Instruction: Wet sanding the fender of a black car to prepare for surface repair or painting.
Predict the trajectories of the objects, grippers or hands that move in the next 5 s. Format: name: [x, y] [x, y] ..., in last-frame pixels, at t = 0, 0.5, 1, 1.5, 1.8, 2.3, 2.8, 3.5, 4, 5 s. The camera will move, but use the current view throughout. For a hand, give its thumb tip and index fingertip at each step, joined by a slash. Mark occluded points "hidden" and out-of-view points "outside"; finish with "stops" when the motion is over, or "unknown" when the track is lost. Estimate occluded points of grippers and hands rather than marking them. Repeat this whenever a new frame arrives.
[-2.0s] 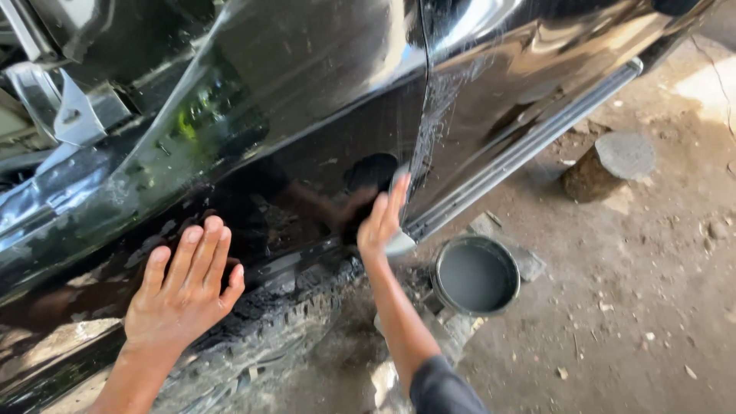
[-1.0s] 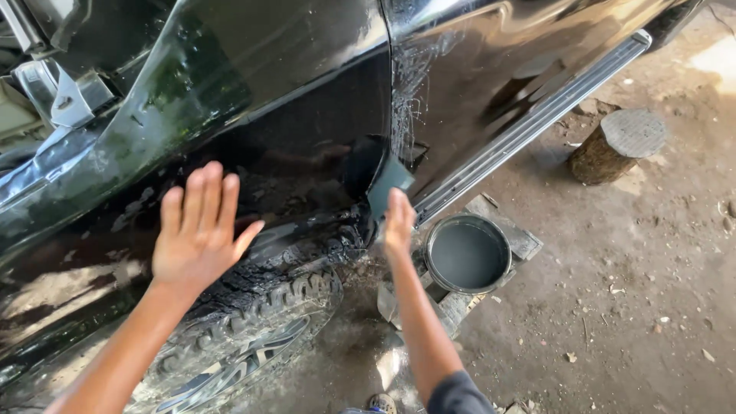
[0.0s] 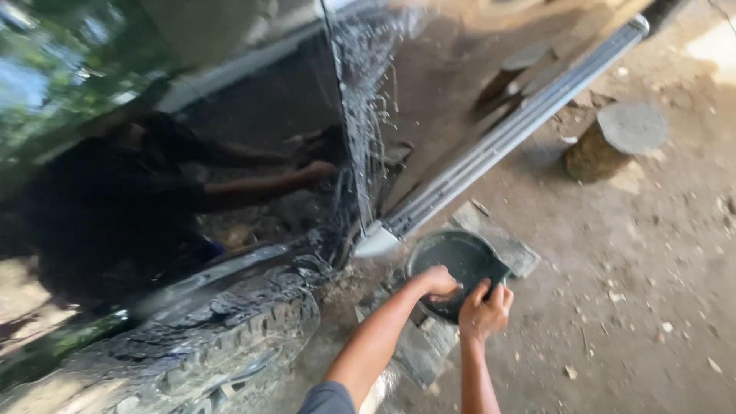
gray-green sandpaper piece: [492, 276] [472, 270] [466, 269] [467, 243] [468, 229] [265, 207] [362, 166] [223, 237] [290, 220] [324, 231]
left hand: [446, 284]/[441, 284] [302, 79]/[273, 55] [340, 157]/[364, 86] [134, 286]/[114, 227] [38, 329]/[6, 274] [127, 249]/[132, 188] [149, 241]/[156, 181] [144, 238]/[150, 179] [134, 238]/[140, 179] [162, 337]/[130, 298]
right hand: [486, 279]/[489, 285] [466, 274]/[474, 270] [467, 278]/[475, 275] [461, 254]/[472, 254] [457, 233]/[467, 233] [255, 213]/[288, 184] [341, 178]/[370, 160] [217, 252]/[259, 207] [274, 237]/[295, 204] [329, 248]/[334, 225]

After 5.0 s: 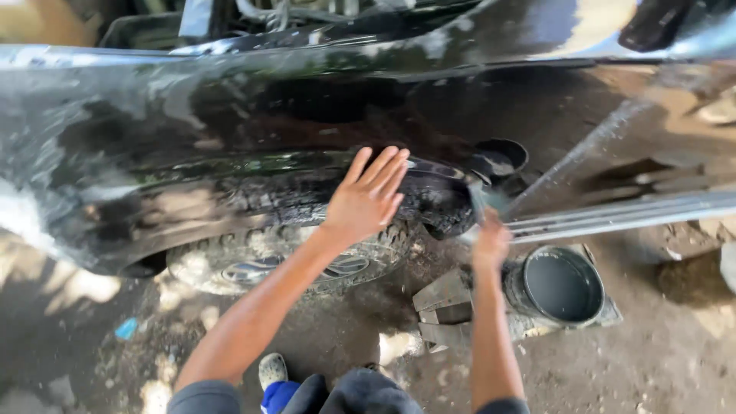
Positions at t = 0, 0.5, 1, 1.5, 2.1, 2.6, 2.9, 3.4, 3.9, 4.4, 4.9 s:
gray-green sandpaper piece: [486, 201] [548, 282] [476, 230] [291, 94] [178, 237] [219, 196] [151, 205] [142, 204] [115, 199] [157, 229] [187, 192]
left hand: [403, 198]/[402, 162] [268, 208]/[244, 173] [249, 216]/[208, 188] [144, 212]/[86, 217] [150, 272]/[145, 225] [229, 191]/[170, 191] [166, 191]/[132, 205] [175, 196]/[134, 203] [162, 198]/[128, 204] [186, 210]/[134, 220] [205, 189]/[147, 195]
right hand: [485, 215]/[494, 201] [583, 299]/[581, 288] unknown

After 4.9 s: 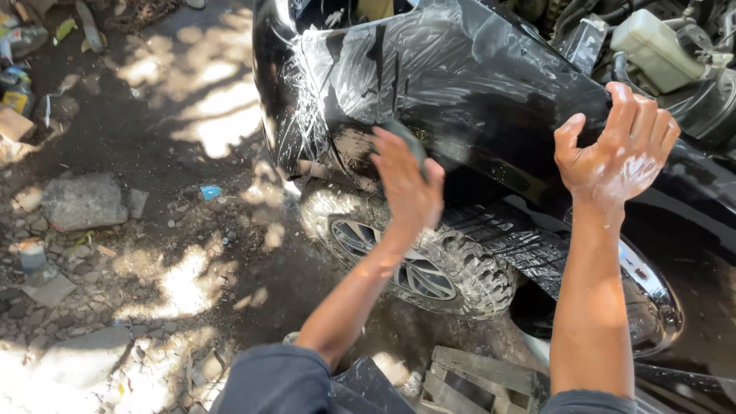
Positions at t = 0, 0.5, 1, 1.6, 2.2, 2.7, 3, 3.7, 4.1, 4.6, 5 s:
gray-green sandpaper piece: [405, 146] [455, 165] [378, 138] [485, 176] [488, 199] [410, 160] [501, 217] [395, 162] [336, 130] [345, 163] [336, 158]
left hand: [420, 154]/[377, 128] [453, 175]/[415, 136] [423, 162]/[390, 130] [475, 195]/[494, 161] [469, 222]/[501, 192] [426, 186]/[434, 157] [488, 236]/[504, 195] [396, 164]/[371, 136] [370, 149]/[356, 119] [366, 178]/[327, 153] [356, 176]/[320, 148]
right hand: [592, 126]/[611, 103] [601, 123]/[625, 93] [594, 121]/[618, 93] [592, 116]/[621, 88] [589, 123]/[615, 97] [590, 124]/[618, 95] [580, 123]/[605, 95] [571, 124]/[596, 100] [558, 130]/[578, 103] [561, 145]/[576, 125] [557, 149]/[573, 128]

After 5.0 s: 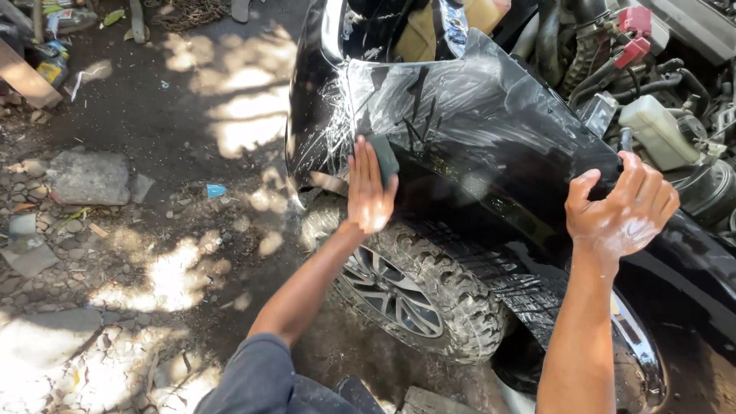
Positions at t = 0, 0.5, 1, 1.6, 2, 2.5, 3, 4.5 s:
gray-green sandpaper piece: [381, 160] [388, 184] [386, 174] [463, 192] [480, 194] [415, 185] [397, 142] [375, 143]
left hand: [396, 180]/[367, 148] [397, 190]/[369, 158] [404, 193]/[374, 163] [457, 194]/[425, 156] [478, 214]/[456, 166] [390, 207]/[404, 158] [353, 160]/[399, 117] [368, 20]/[380, 23]
right hand: [603, 181]/[620, 165] [610, 180]/[626, 164] [612, 178]/[629, 161] [612, 167]/[634, 150] [616, 152]/[637, 135] [633, 100]/[654, 90] outside [366, 126]/[382, 142]

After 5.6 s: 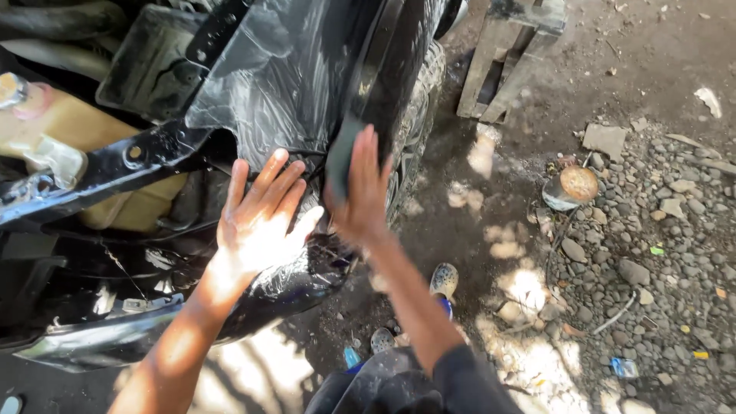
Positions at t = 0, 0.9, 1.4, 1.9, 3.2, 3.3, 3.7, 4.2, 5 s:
gray-green sandpaper piece: [344, 159] [376, 114] [324, 216] [407, 186] [382, 221] [341, 237] [341, 238] [349, 224] [361, 194]
left hand: [316, 209]/[298, 185] [311, 205]/[296, 186] [310, 203]/[295, 184] [295, 210]/[278, 192] [308, 241]/[298, 224] [307, 240]/[299, 220] [309, 239]/[298, 221] [310, 238]/[295, 224] [309, 232]/[293, 222]
right hand: [330, 188]/[360, 148] [372, 140]/[389, 113] [326, 224]/[357, 191] [407, 192]/[400, 186] [365, 228]/[381, 207] [323, 260]/[351, 227] [328, 266]/[341, 231] [331, 244]/[353, 219] [331, 230]/[358, 207]

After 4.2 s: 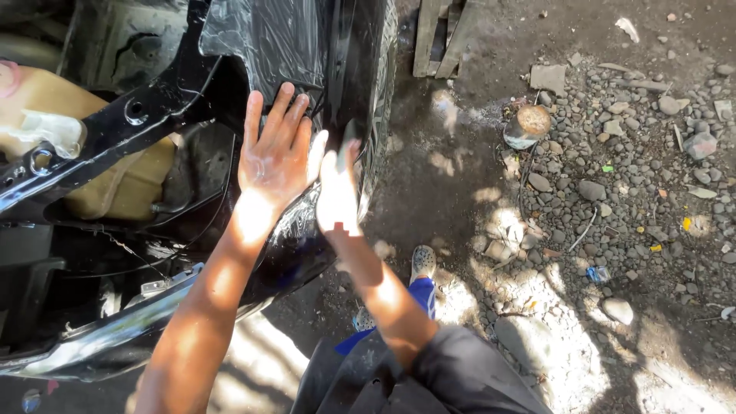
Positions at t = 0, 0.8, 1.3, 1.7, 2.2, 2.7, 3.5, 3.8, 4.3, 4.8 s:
gray-green sandpaper piece: [348, 138] [355, 110] [330, 145] [348, 126] [351, 101] [347, 116] [360, 54] [347, 99] [348, 45] [357, 24]
left hand: [320, 134]/[303, 123] [317, 129]/[301, 121] [313, 128]/[297, 118] [310, 128]/[293, 120] [312, 122]/[294, 113] [311, 121]/[295, 111] [315, 124]/[298, 116] stops
right hand: [334, 156]/[350, 136] [330, 149]/[353, 126] [318, 169]/[338, 144] [326, 153]/[344, 132] [339, 117]/[363, 94] [337, 127]/[357, 104] [344, 94]/[363, 63] [331, 133]/[354, 107] [327, 104]/[337, 69] [360, 56]/[367, 36]

